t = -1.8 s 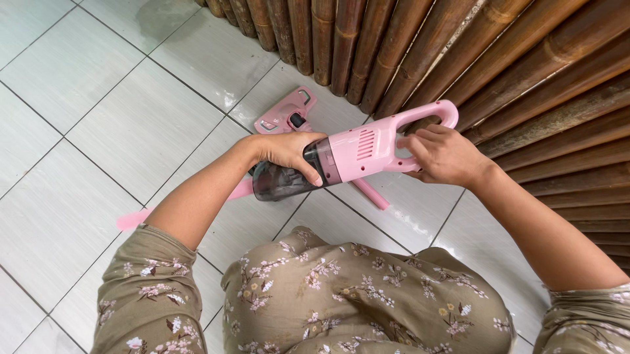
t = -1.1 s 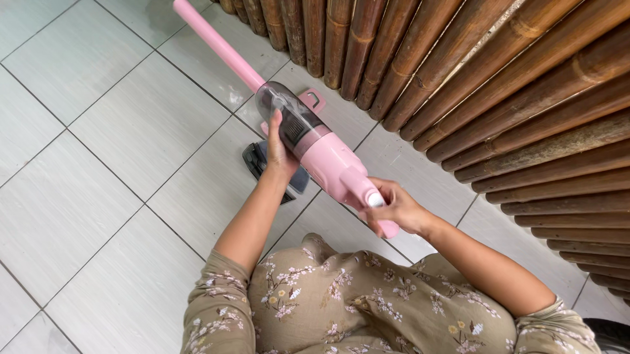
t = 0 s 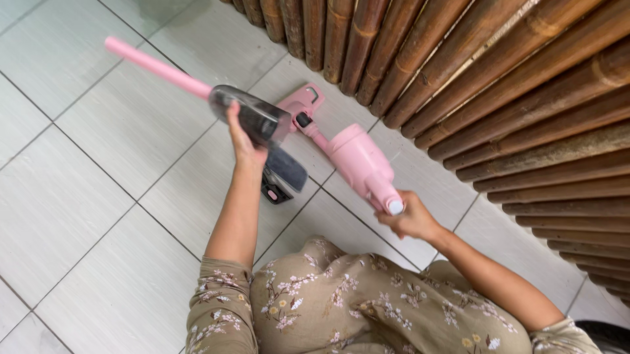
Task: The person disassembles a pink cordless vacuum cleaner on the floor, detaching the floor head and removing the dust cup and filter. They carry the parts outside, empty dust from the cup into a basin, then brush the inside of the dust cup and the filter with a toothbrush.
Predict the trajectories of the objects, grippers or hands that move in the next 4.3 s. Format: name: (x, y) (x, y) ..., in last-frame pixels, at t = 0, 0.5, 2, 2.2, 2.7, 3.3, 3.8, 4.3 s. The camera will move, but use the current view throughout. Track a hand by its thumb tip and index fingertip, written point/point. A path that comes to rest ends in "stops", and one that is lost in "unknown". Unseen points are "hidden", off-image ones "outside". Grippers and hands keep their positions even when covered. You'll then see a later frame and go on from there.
pink vacuum motor body with handle: (365, 167) (408, 154) (375, 163) (333, 159) (296, 153) stops
translucent grey dust cup: (250, 115) (358, 165) (391, 175) (391, 175) (391, 175) (391, 175) (382, 173) (387, 180)
pink extension tube: (157, 67) (326, 100) (345, 105) (345, 105) (345, 105) (345, 105) (345, 105) (347, 77)
left hand: (230, 101)/(251, 98) (360, 149)/(354, 160) (355, 122)/(355, 117) (280, 131)/(278, 113) (289, 194)/(284, 176) (302, 217)/(290, 208) (357, 176)/(349, 168) (375, 121)/(375, 130)
right hand: (377, 218)/(374, 206) (411, 205)/(413, 193) (381, 206)/(380, 192) (353, 198)/(351, 186) (306, 181)/(311, 174) (302, 189)/(306, 162) (367, 187)/(389, 159) (388, 174)/(380, 165)

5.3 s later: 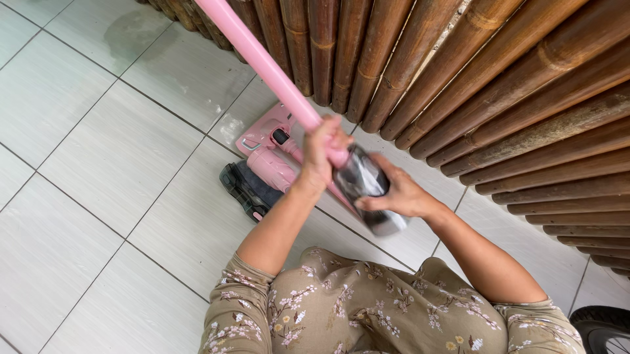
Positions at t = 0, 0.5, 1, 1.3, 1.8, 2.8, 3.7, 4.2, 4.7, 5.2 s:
translucent grey dust cup: (367, 189) (374, 182) (348, 179) (339, 175) (410, 113) hidden hidden hidden hidden hidden
pink extension tube: (268, 71) (261, 84) (221, 161) (240, 164) (243, 159) stops
left hand: (328, 108)/(316, 129) (312, 112)/(305, 115) (249, 184)/(237, 183) (267, 194)/(239, 184) (310, 159)/(309, 174) unknown
right hand: (360, 211)/(359, 163) (368, 194)/(375, 150) (345, 205)/(352, 149) (336, 201)/(341, 144) (434, 71)/(376, 104) unknown

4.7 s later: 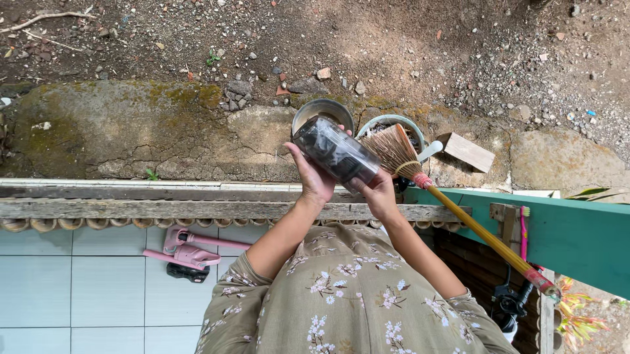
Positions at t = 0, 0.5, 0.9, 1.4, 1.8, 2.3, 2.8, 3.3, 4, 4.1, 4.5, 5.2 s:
translucent grey dust cup: (337, 151) (342, 156) (341, 158) (359, 147) (341, 144) (324, 147) (318, 141) (316, 131) (318, 114) (321, 111) (330, 105) (331, 112)
small pleated vacuum filter: (350, 164) (355, 174) (356, 177) (378, 154) (359, 154) (337, 160) (340, 151) (349, 136) (364, 119) (364, 118) (370, 104) (361, 108)
left hand: (282, 144)/(329, 122) (283, 144)/(326, 113) (285, 130)/(339, 119) (316, 144)/(329, 118) (299, 134)/(314, 123) (297, 130)/(324, 132) (293, 119)/(317, 123) (292, 109)/(305, 128) (306, 91)/(297, 103) (311, 89)/(294, 97) (325, 78)/(315, 92) (310, 85)/(327, 112)
right hand: (353, 182)/(354, 166) (355, 189)/(357, 174) (350, 193)/(355, 178) (393, 148)/(383, 146) (369, 151)/(364, 148) (329, 170)/(336, 161) (336, 162)/(340, 156) (339, 158)/(346, 145) (364, 119)/(365, 115) (364, 114)/(365, 114) (361, 93)/(361, 95) (361, 101)/(360, 101)

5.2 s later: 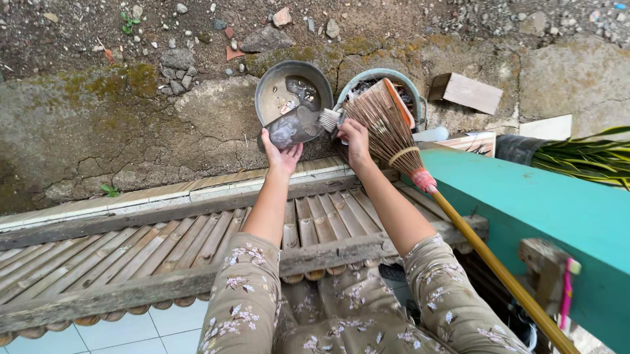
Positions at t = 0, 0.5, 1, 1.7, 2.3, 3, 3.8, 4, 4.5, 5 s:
translucent grey dust cup: (292, 128) (283, 114) (297, 80) (309, 82) (313, 96) (303, 133) (318, 154) (316, 148) (313, 168) (323, 176)
small pleated vacuum filter: (333, 120) (326, 117) (335, 93) (343, 87) (342, 96) (355, 117) (370, 142) (373, 139) (386, 158) (423, 204)
left hand: (251, 103)/(287, 121) (272, 77)/(253, 95) (328, 68)/(277, 37) (336, 80)/(303, 31) (342, 92)/(307, 43) (334, 129)/(288, 87) (360, 149)/(302, 104) (363, 141)/(303, 93) (326, 133)/(284, 119) (311, 147)/(317, 150)
right hand: (331, 109)/(330, 110) (320, 102)/(320, 102) (309, 79)/(324, 75) (319, 85)/(338, 72) (318, 93)/(331, 84) (330, 126)/(339, 114) (341, 124)/(350, 124) (347, 122)/(360, 129) (384, 137)/(383, 143) (428, 196)/(424, 188)

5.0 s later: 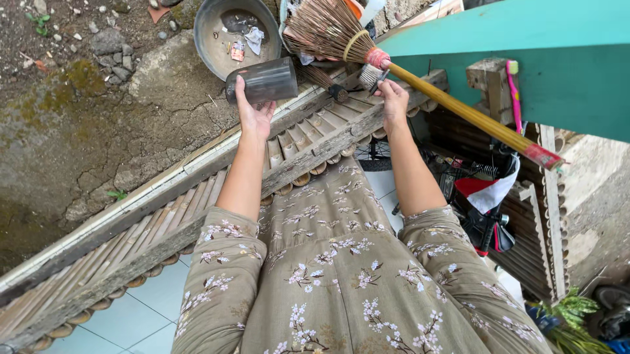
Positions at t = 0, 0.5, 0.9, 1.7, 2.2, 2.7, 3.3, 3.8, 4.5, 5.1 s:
translucent grey dust cup: (263, 82) (286, 95) (311, 106) (352, 109) (364, 98) (377, 114) (424, 194) (480, 295) (521, 338) (543, 327)
small pleated vacuum filter: (373, 77) (381, 96) (379, 103) (415, 104) (427, 97) (439, 123) (478, 225) (513, 338) outside (579, 341)
pink toothbrush: (515, 97) (515, 97) (515, 97) (515, 97) (515, 97) (505, 92) (466, 247) (493, 352) outside (573, 352)
left hand: (230, 50)/(252, 61) (254, 68)/(294, 78) (268, 81)/(326, 86) (321, 75)/(368, 78) (336, 68)/(376, 75) (352, 85)/(389, 95) (423, 168)/(437, 191) (491, 281)/(485, 298) (538, 326)/(522, 339) (548, 319)/(545, 319)
right hand: (373, 66)/(370, 60) (388, 89)/(383, 89) (389, 96)/(377, 91) (408, 97)/(393, 88) (481, 137)/(483, 141) (487, 103)/(498, 97) (438, 219)/(435, 216) (477, 319)/(470, 317) (514, 351)/(507, 351) (557, 331)/(552, 333)

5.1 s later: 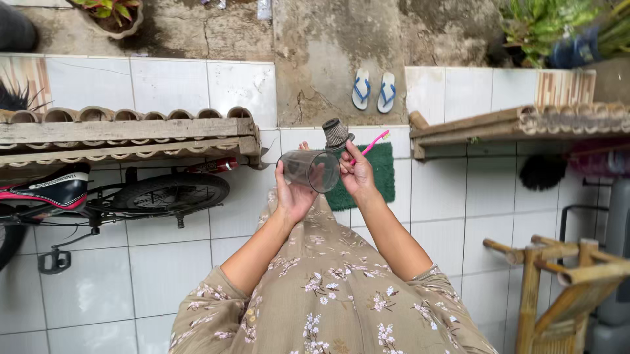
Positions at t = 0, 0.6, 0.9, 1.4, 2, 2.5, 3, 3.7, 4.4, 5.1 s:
translucent grey dust cup: (308, 170) (295, 95) (287, 90) (273, 91) (268, 84) (267, 92) (259, 87) (259, 93) (255, 92) (249, 84)
small pleated vacuum filter: (337, 134) (340, 33) (294, 29) (271, 57) (287, 80) stops
pink toothbrush: (370, 147) (373, 26) (315, 10) (274, 39) (290, 67) (289, 66) (260, 77) (259, 78) (257, 82) (255, 83)
left hand: (278, 162)/(307, 155) (266, 99)/(287, 90) (262, 94)/(280, 79) (255, 99)/(268, 86) (249, 83)/(263, 71) (251, 94)/(263, 85) (240, 93)/(253, 84) (239, 93)/(256, 90) (238, 95)/(248, 85) (240, 90)/(241, 83)
right hand: (350, 142)/(350, 151) (347, 36)/(351, 45) (298, 31)/(303, 36) (274, 57)/(279, 57) (289, 79)/(292, 77) (291, 74)/(296, 73) (272, 77)/(263, 76) (273, 80)/(266, 78) (264, 84)/(266, 82) (261, 81)/(259, 83)

